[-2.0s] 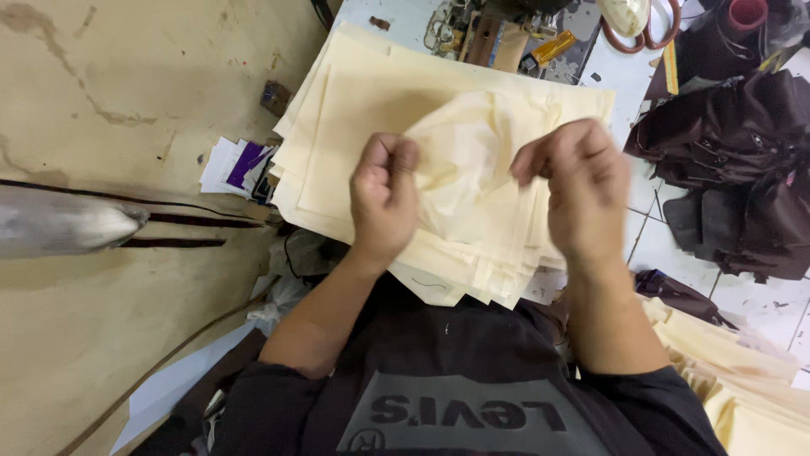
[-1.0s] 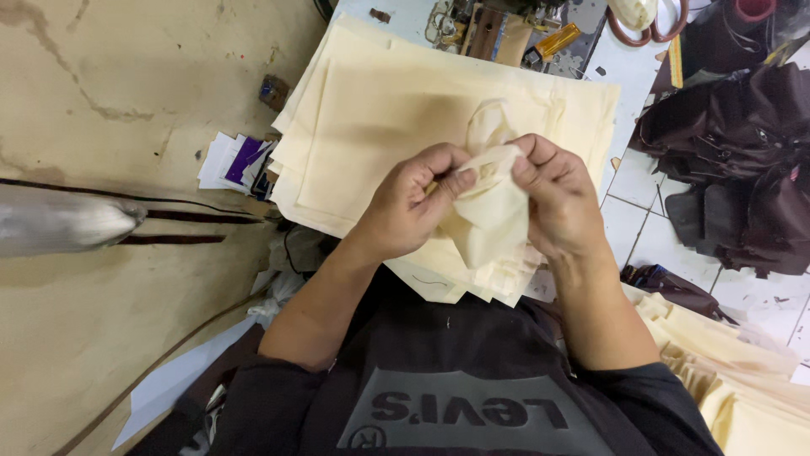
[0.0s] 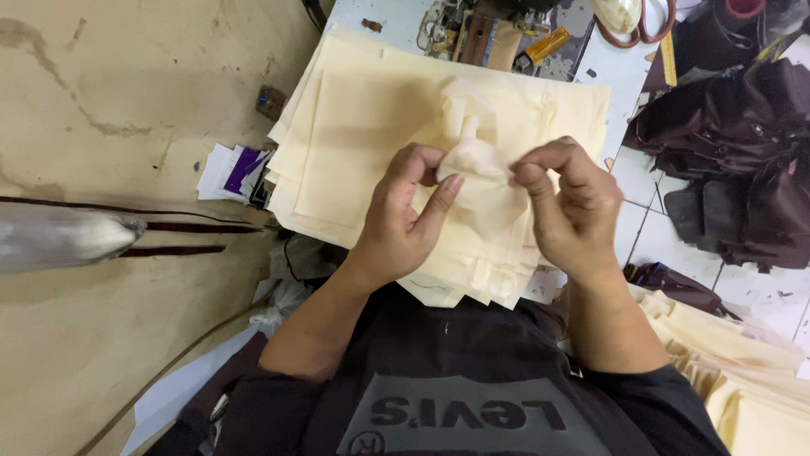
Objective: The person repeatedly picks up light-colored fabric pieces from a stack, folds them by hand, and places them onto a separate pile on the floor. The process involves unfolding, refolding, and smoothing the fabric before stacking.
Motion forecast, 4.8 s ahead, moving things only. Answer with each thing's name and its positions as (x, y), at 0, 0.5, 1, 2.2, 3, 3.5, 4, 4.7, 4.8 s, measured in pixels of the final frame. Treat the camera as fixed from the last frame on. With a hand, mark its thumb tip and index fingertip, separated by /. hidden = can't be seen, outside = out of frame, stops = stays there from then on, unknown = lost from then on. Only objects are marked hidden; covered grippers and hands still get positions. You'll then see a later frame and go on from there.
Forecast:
cream fabric bag: (476, 158) (458, 152) (465, 151) (457, 142) (458, 143) (466, 153) (462, 147) (449, 149) (449, 149)
left hand: (457, 178)/(453, 171) (461, 172)/(463, 165) (459, 183)/(468, 173) (478, 187)/(468, 180) (479, 182)/(482, 186) (466, 168)/(466, 174) (476, 175)/(477, 172) (468, 188)/(477, 185) (467, 187)/(474, 182)
right hand: (519, 163)/(518, 168) (481, 193)/(484, 193) (486, 183)/(487, 176) (493, 179)/(489, 188) (495, 185)/(499, 189) (546, 170)/(535, 179) (494, 189)/(500, 193) (502, 188)/(495, 200) (498, 185)/(490, 199)

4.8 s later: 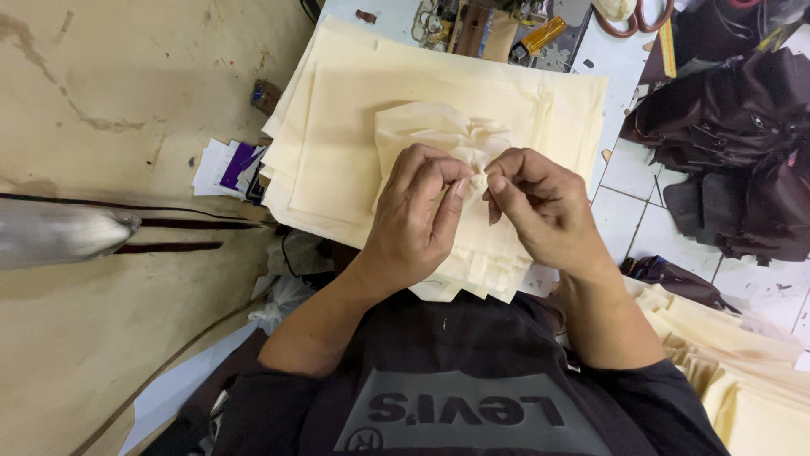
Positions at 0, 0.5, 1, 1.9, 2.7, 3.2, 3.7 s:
cream fabric bag: (443, 142) (428, 147) (432, 139) (435, 162) (472, 126) (465, 149) (457, 172)
left hand: (460, 179)/(468, 175) (459, 179)/(464, 175) (455, 174)/(464, 174) (326, 84)/(333, 95) (396, 167)/(372, 179) (337, 194)/(346, 194) (363, 98)/(345, 123)
right hand: (493, 177)/(485, 192) (496, 178)/(489, 187) (482, 185)/(485, 178) (537, 155)/(554, 146) (605, 128)/(596, 167) (611, 146)/(609, 181) (551, 104)/(552, 123)

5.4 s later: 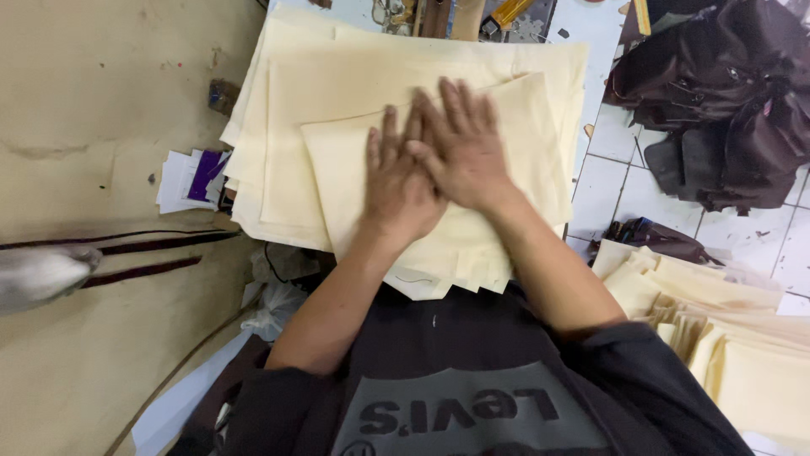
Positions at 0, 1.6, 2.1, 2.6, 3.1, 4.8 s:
cream fabric bag: (437, 177) (460, 178) (625, 177) (765, 327) outside outside
left hand: (453, 172)/(428, 109) (359, 129)/(342, 122) (403, 73)/(398, 68) (440, 135)/(444, 112) (442, 132)/(436, 106) (438, 143)/(427, 113)
right hand: (414, 142)/(423, 91) (571, 140)/(589, 94) (794, 182)/(776, 209) unknown

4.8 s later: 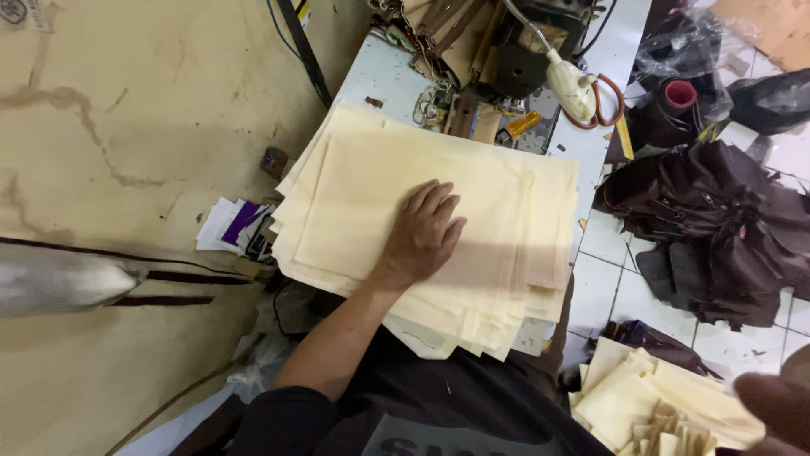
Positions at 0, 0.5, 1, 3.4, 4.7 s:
cream fabric bag: (411, 209) (411, 209) (411, 209) (389, 182) (454, 212)
left hand: (463, 224)/(456, 199) (459, 221)/(453, 198) (462, 223)/(455, 201) (409, 203)/(409, 195) (419, 219)/(416, 226)

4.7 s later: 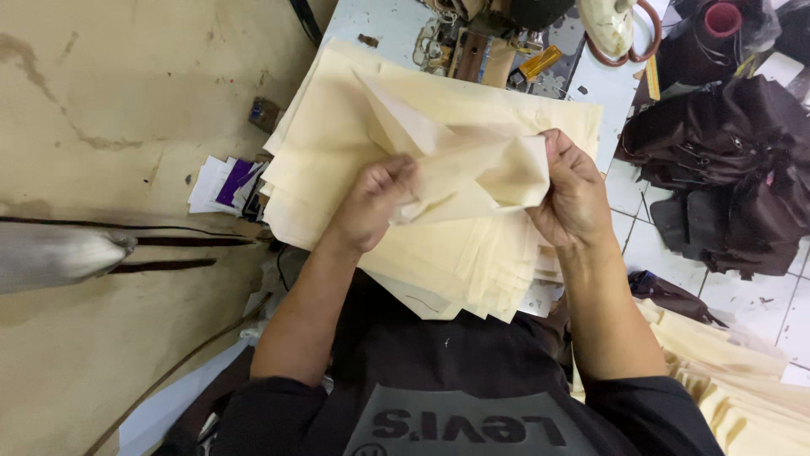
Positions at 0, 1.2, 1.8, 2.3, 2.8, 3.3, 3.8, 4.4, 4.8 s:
cream fabric bag: (462, 165) (464, 161) (492, 174) (478, 192) (479, 168) (465, 162) (467, 162) (464, 190) (466, 185)
left hand: (424, 176)/(420, 183) (408, 154)/(418, 156) (457, 189)/(454, 168) (450, 194)/(455, 171) (465, 166)/(463, 141) (447, 153)/(444, 126) (467, 179)/(468, 162) (475, 212)/(478, 170) (457, 189)/(477, 159)
right hand: (541, 149)/(529, 154) (502, 200)/(502, 178) (558, 138)/(542, 152) (537, 144)/(521, 163) (517, 132)/(519, 137) (486, 176)/(496, 169) (500, 178)/(504, 166) (498, 169)/(505, 176) (507, 163)/(512, 172)

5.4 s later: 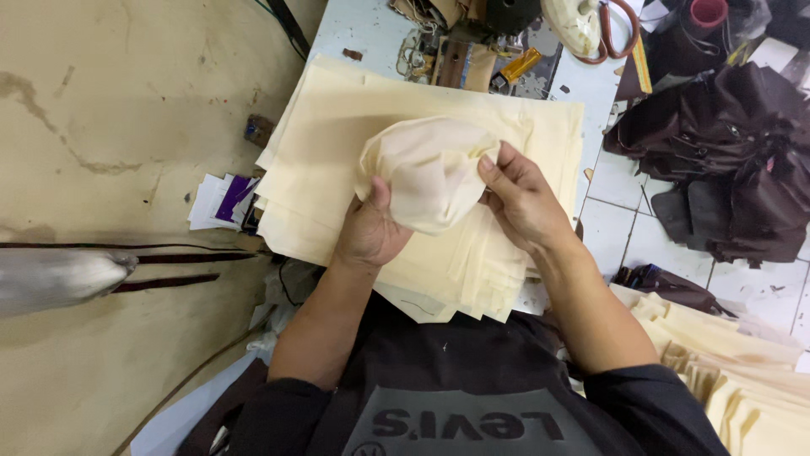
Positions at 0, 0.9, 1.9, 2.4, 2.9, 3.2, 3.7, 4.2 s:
cream fabric bag: (428, 171) (465, 223) (439, 158) (443, 178) (454, 179) (452, 174) (455, 179) (458, 165)
left hand: (376, 172)/(403, 140) (437, 177)/(442, 188) (407, 139)/(417, 150) (413, 145)/(397, 144) (443, 171)/(447, 171) (438, 169)/(446, 176) (443, 171)/(438, 147) (439, 161)/(438, 145)
right hand: (488, 150)/(475, 149) (515, 133)/(503, 148) (463, 181)/(485, 140) (484, 143)/(481, 155) (491, 154)/(479, 168) (475, 177)/(478, 179) (468, 190)/(475, 185) (488, 175)/(499, 155)

